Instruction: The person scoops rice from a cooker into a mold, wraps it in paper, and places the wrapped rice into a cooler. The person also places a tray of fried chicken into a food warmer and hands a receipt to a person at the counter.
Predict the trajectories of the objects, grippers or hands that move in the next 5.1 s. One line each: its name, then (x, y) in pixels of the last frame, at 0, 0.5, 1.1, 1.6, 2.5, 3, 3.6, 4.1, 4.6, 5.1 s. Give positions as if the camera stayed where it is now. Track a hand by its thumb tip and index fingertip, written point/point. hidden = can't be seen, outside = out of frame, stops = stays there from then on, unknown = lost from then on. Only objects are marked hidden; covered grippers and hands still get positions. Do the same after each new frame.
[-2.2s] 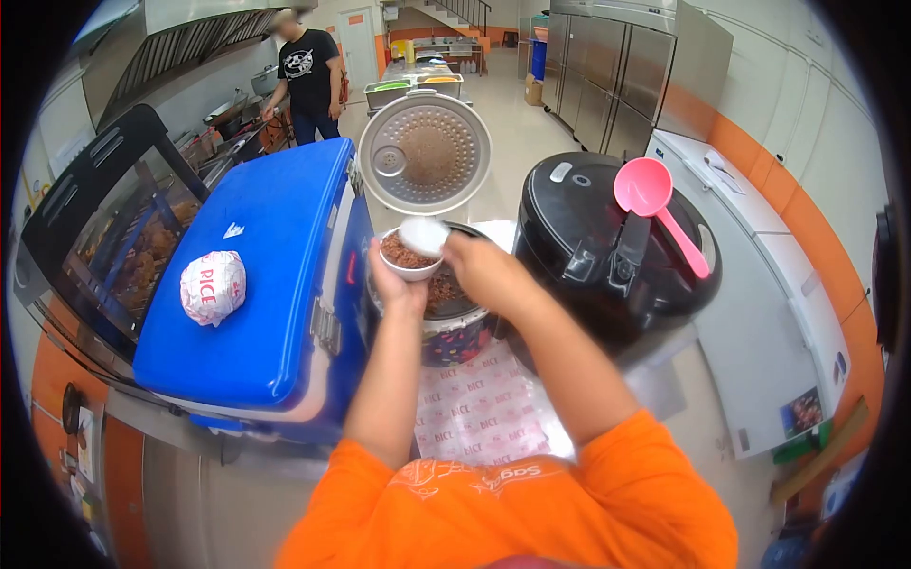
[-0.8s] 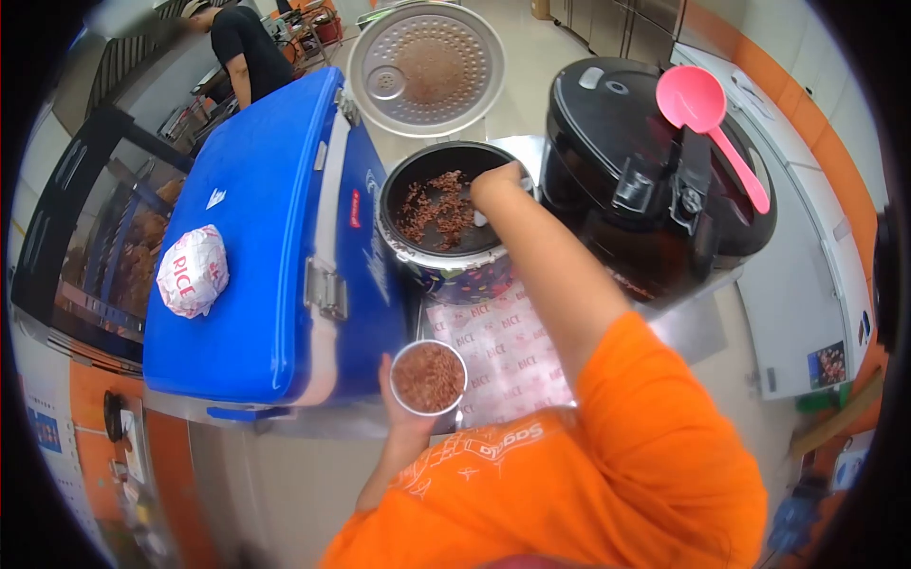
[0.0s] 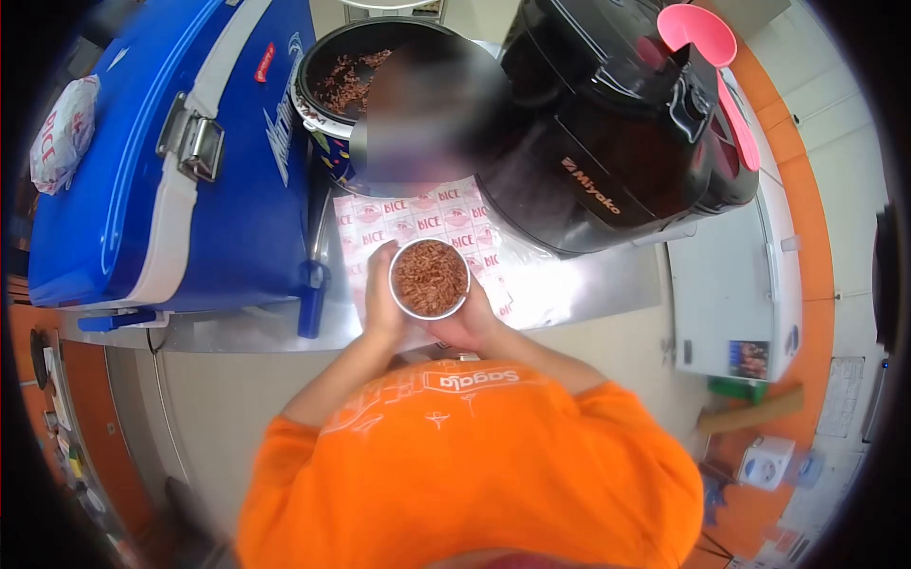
small white mold cup: (430, 279) (412, 263) (589, 285) (605, 281) stops
white rice paddle: (430, 82) (449, 81) stops
RICE-printed wrapping paper: (420, 256) (420, 256) (420, 256) (424, 266) (428, 300) (418, 297) (426, 290) (428, 292) (420, 316) (435, 313)
molded portion of red rice: (430, 279) (425, 270) (420, 260) (420, 260) (416, 303) (414, 289) (412, 274) (417, 277) hidden hidden
left hand: (381, 255)/(401, 248) (438, 348)/(441, 319) (403, 361)/(413, 342) (400, 347)/(406, 330) (394, 392)/(395, 386) (355, 319)/(346, 314) (443, 346)/(439, 311) (435, 341)/(433, 306) (397, 356)/(386, 342) (398, 320)/(394, 308)
right hand: (452, 260)/(415, 257) (418, 291)/(401, 258) (574, 307)/(596, 274) (527, 359)/(528, 334) (501, 335)/(507, 298) (469, 274)/(474, 268) (422, 238)/(415, 211) (415, 278)/(409, 266) (451, 324)/(419, 318) (481, 318)/(479, 307)

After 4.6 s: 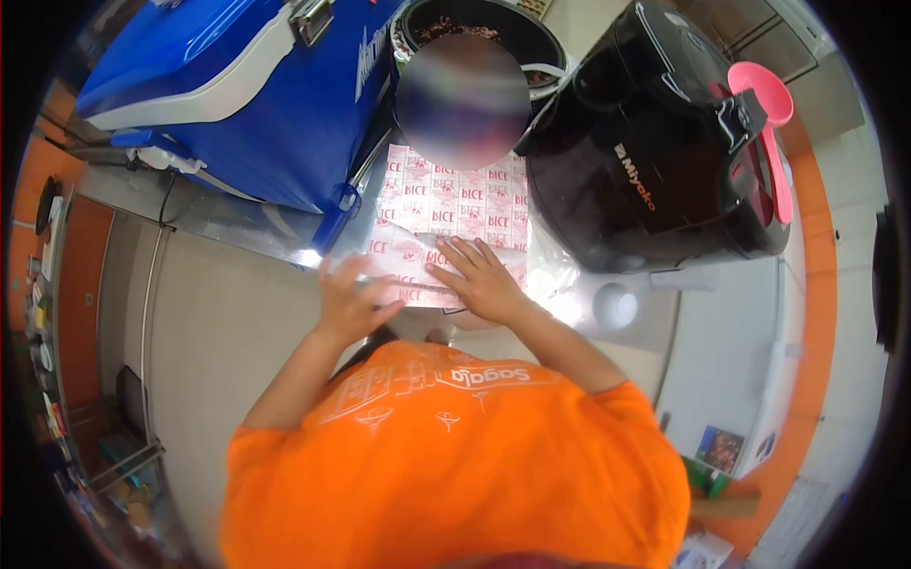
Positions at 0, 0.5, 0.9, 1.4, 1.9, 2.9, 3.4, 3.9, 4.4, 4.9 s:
white rice paddle: (542, 70) (542, 70) (542, 70) (542, 70) (542, 70) (542, 70) (533, 55) (505, 85) (500, 49) (518, 81)
RICE-printed wrapping paper: (434, 266) (453, 271) (455, 273) (447, 271) (494, 232) outside stops
left hand: (397, 295)/(394, 276) (411, 264)/(411, 251) (414, 281)/(416, 268) (415, 278)/(420, 268) (445, 272)/(451, 218) (408, 257)/(421, 220) (404, 176)/(405, 118) (407, 152)/(402, 94) (410, 158)/(401, 99) (419, 132)/(396, 80)
right hand: (460, 285)/(432, 266) (491, 291)/(491, 281) (486, 288)/(489, 273) (466, 281)/(472, 259) (533, 252)/(489, 164) outside (534, 41)/(538, 44) (512, 51)/(517, 54) (506, 26)/(514, 33) (531, 50)/(532, 46)

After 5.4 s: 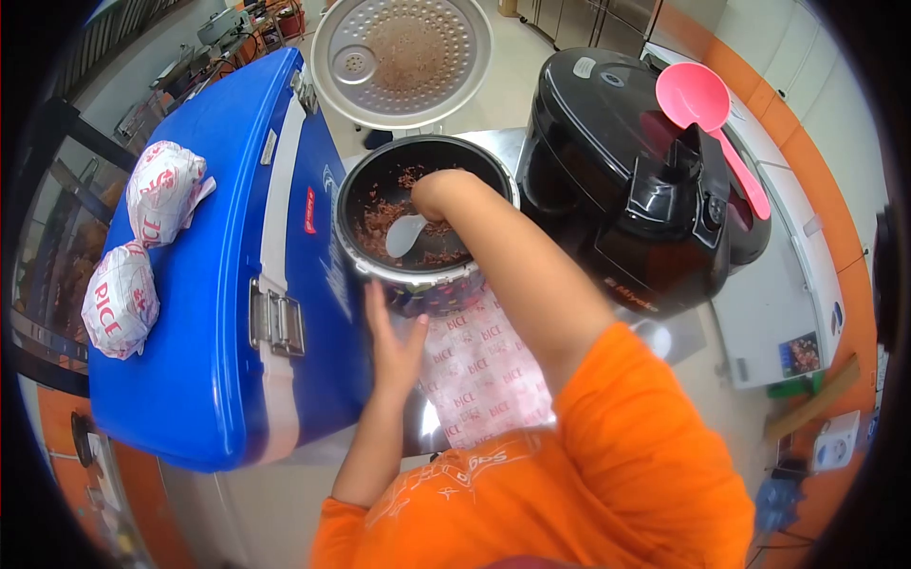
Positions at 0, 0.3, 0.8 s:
white rice paddle: (408, 232) (401, 201) (384, 171)
right hand: (438, 208)/(433, 203) (424, 189)/(427, 185) (410, 178)/(416, 170)

